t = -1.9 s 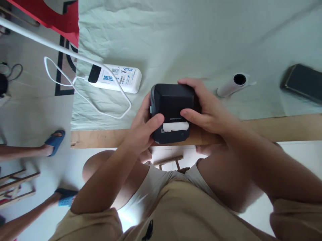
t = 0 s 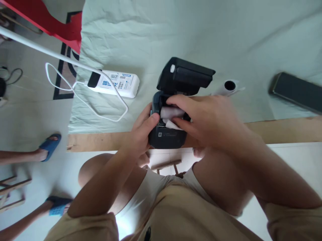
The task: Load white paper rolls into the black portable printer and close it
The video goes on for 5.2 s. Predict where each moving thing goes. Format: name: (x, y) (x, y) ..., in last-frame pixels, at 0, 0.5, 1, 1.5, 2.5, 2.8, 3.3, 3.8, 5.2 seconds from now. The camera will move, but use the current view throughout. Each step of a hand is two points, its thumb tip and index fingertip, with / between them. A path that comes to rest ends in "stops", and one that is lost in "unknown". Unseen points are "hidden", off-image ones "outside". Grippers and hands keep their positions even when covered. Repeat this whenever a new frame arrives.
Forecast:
thick white paper roll with small core: (172, 114) (202, 94) (194, 98) stops
thin white paper roll with wide black core: (227, 88) (227, 88) (227, 88) (224, 88) (167, 107) (166, 106) (166, 113) (169, 114) hidden
left hand: (159, 108)/(164, 110) (150, 104)/(156, 106) (153, 102)/(159, 104) (154, 102)/(159, 106) (153, 105)/(159, 105) (155, 108)/(160, 108) (160, 115)/(158, 101) (172, 126)/(155, 97) (144, 102)/(152, 109)
right hand: (175, 116)/(172, 108) (196, 103)/(195, 85) (191, 104)/(192, 85) (211, 96)/(214, 82) (177, 103)/(176, 105) (176, 100)/(167, 100) (167, 131)/(167, 138) (191, 103)/(192, 79) (178, 119)/(199, 113)

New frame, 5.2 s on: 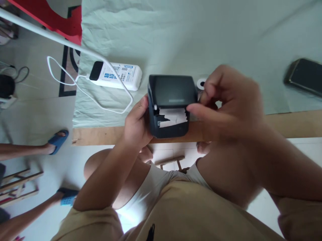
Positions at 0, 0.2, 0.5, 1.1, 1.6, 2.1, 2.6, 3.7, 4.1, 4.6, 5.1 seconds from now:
thick white paper roll with small core: (202, 85) (202, 85) (202, 85) (202, 85) (202, 85) (200, 87) (200, 89) (204, 86) (204, 88) (200, 89) (233, 69)
thin white paper roll with wide black core: hidden (175, 105) (175, 105) (264, 49) (229, 69) (234, 70) stops
left hand: (146, 94)/(155, 100) (154, 91)/(164, 100) (167, 102)/(168, 101) (167, 98)/(169, 105) (164, 98)/(167, 104) (163, 99)/(167, 102) (163, 99)/(168, 102) (165, 100)/(171, 104) (165, 99)/(172, 102) (165, 99)/(171, 101) (164, 100)/(169, 101)
right hand: (183, 111)/(206, 103) (206, 74)/(224, 88) (180, 100)/(178, 97) (268, 41)/(244, 36) (220, 81)/(230, 51) (198, 95)/(194, 79) (197, 98)/(191, 85) (202, 99)/(192, 81) (199, 98)/(191, 85) (193, 98)/(190, 86) (210, 85)/(231, 66)

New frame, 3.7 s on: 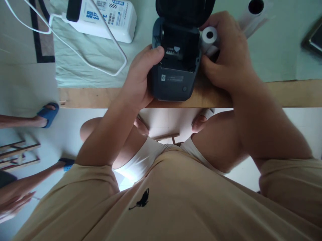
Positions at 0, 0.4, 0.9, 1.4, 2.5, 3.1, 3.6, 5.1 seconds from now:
thick white paper roll with small core: (209, 40) (209, 41) (204, 41) outside (175, 63) hidden hidden (212, 27)
left hand: (163, 45)/(169, 54) (162, 43)/(171, 50) (162, 41)/(169, 50) (161, 44)/(168, 51) (171, 73)/(162, 37) (164, 46)/(165, 42) (145, 32)/(159, 51) (156, 33)/(164, 52)
right hand: (204, 61)/(196, 34) (201, 60)/(195, 37) (195, 57)/(193, 38) (219, 23)/outside (202, 30)/outside (177, 65)/(176, 29) (178, 69)/(183, 25) (197, 42)/(201, 34)

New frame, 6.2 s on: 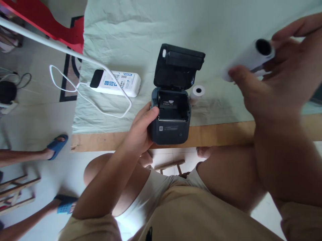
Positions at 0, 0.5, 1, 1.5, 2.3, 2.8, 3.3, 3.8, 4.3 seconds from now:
thin white paper roll with wide black core: (250, 60) (174, 102) (174, 106) (169, 109) (172, 114) hidden hidden hidden (175, 110)
left hand: (160, 101)/(166, 107) (160, 103)/(165, 109) (160, 101)/(163, 112) (160, 103)/(164, 111) (172, 123)/(159, 92) (164, 109)/(166, 105) (153, 97)/(161, 107) (154, 99)/(157, 113) (156, 100)/(162, 105)
right hand: (225, 74)/(248, 31) (176, 105)/(179, 109) (177, 109)/(175, 110) (179, 109)/(177, 118) (196, 98)/(200, 65) (177, 116)/(209, 128) (183, 110)/(205, 125) (183, 119)/(207, 114) (204, 88)/(220, 101)

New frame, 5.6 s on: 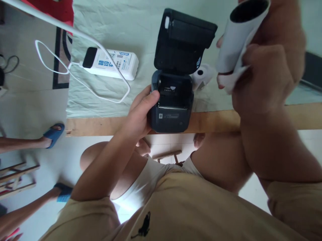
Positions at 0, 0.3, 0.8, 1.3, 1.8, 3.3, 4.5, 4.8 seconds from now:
thin white paper roll with wide black core: (239, 39) (203, 81) (182, 93) (219, 70) (263, 44) (233, 72) (236, 75) (235, 76)
right hand: (239, 59)/(223, 9) (214, 72)/(206, 42) (181, 95)/(179, 84) unknown

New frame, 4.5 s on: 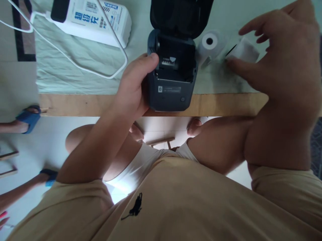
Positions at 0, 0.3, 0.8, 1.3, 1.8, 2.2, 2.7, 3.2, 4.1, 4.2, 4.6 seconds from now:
thin white paper roll with wide black core: (242, 53) (240, 56) (281, 21) (250, 45) (237, 51) (278, 31) (276, 30) (272, 25) (262, 15) stops
left hand: (157, 49)/(168, 59) (154, 50)/(170, 58) (155, 53)/(167, 59) (154, 50)/(163, 61) (156, 49)/(164, 58) (155, 51)/(165, 59) (157, 52)/(165, 58) (155, 53)/(164, 58) (154, 52)/(165, 57) (153, 57)/(165, 55) (152, 52)/(165, 53)
right hand: (231, 66)/(237, 32) (235, 71)/(239, 39) (262, 23)/(273, 2) (241, 60)/(242, 30) (233, 69)/(226, 31) (236, 43)/(251, 29) (236, 32)/(256, 15) unknown

